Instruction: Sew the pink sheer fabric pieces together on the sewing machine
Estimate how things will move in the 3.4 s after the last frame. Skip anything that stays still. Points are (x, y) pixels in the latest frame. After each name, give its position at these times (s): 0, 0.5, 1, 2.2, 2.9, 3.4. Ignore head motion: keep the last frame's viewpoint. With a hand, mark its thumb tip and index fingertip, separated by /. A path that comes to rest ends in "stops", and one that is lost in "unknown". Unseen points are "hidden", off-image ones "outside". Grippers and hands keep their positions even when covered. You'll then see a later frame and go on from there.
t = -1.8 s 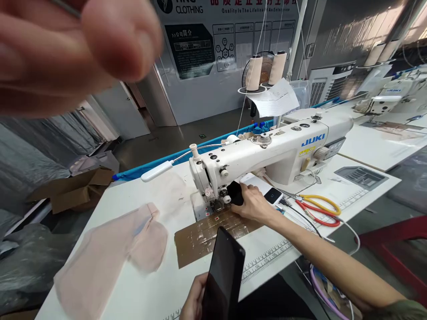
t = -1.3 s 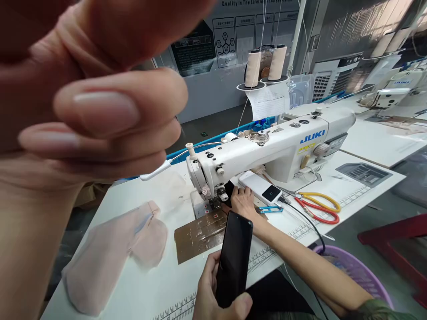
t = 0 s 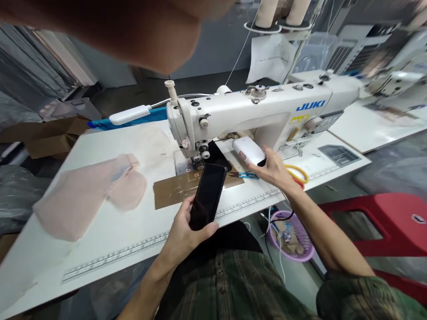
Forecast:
black smartphone: (207, 196) (217, 196) (215, 198) (245, 171) (254, 144) (242, 146)
white power bank: (250, 151) (263, 158) (239, 150) (242, 148) (240, 153) (237, 157)
right hand: (249, 163)/(259, 148) (259, 169)/(266, 157) (239, 161)/(247, 148) (234, 180)/(244, 170) (243, 152)/(250, 146) (236, 161)/(250, 145)

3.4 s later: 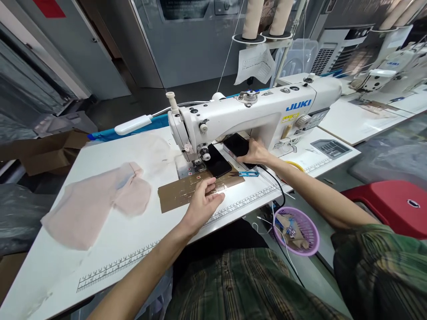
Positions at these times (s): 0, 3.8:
black smartphone: (239, 147) (319, 129)
white power bank: (235, 157) (313, 135)
left hand: (225, 193)/(217, 180) (219, 199)/(216, 193)
right hand: (235, 162)/(246, 145) (311, 138)/(336, 118)

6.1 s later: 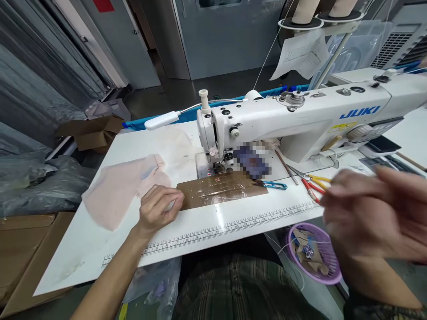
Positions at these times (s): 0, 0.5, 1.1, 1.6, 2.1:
left hand: (179, 198)/(180, 202) (163, 186)/(163, 195) (144, 223)/(142, 232) (156, 174)/(157, 157) (189, 156)/(188, 153)

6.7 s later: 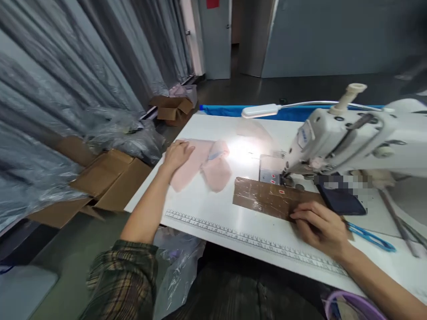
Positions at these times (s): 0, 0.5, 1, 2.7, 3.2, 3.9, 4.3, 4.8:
pink sheer fabric stack: (199, 161) (196, 159) (207, 163) (197, 160) stops
left hand: (193, 149)/(190, 145) (191, 148)/(189, 146) (187, 147)/(189, 149) (254, 165)/(253, 165) unknown
right hand: (300, 219)/(294, 222) (192, 168)/(191, 163) (239, 163)/(238, 158) (284, 210)/(285, 210) (289, 197)/(282, 196) (295, 187)/(283, 195) (291, 209)/(282, 198) (292, 198)/(287, 194)

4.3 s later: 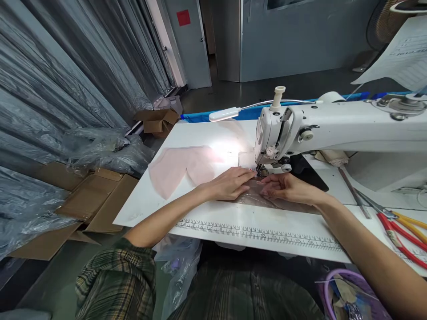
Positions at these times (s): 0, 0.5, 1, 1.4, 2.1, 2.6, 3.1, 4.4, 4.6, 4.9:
single pink sheer fabric piece: (255, 192) (250, 189) (245, 187) (245, 187) (260, 189) (243, 189) (245, 190) stops
left hand: (248, 190)/(258, 178) (238, 174)/(236, 177) (230, 168)/(225, 170) (230, 168)/(226, 171) (250, 202)/(256, 190) (246, 197)/(243, 181) (239, 186)/(233, 170) (243, 218)/(243, 222) (243, 222)/(246, 223) (242, 220)/(247, 223)
right hand: (263, 195)/(258, 188) (263, 186)/(262, 184) (264, 173)/(266, 181) (262, 171)/(265, 180) (274, 194)/(276, 185) (263, 185)/(256, 181) (270, 187)/(255, 181) (268, 191)/(255, 187) stops

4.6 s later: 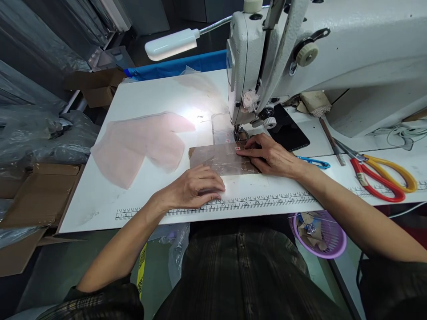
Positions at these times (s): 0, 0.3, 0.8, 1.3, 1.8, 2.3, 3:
left hand: (222, 197)/(226, 198) (221, 196)/(227, 198) (219, 195)/(222, 197) (220, 195)/(222, 198) (223, 187)/(228, 181) (230, 152)/(232, 145) (230, 153)/(236, 138)
right hand: (249, 157)/(234, 156) (250, 156)/(235, 154) (250, 157)/(235, 155) (256, 150)/(240, 147) (249, 164)/(236, 164) (247, 159)/(235, 157) (248, 158)/(234, 153)

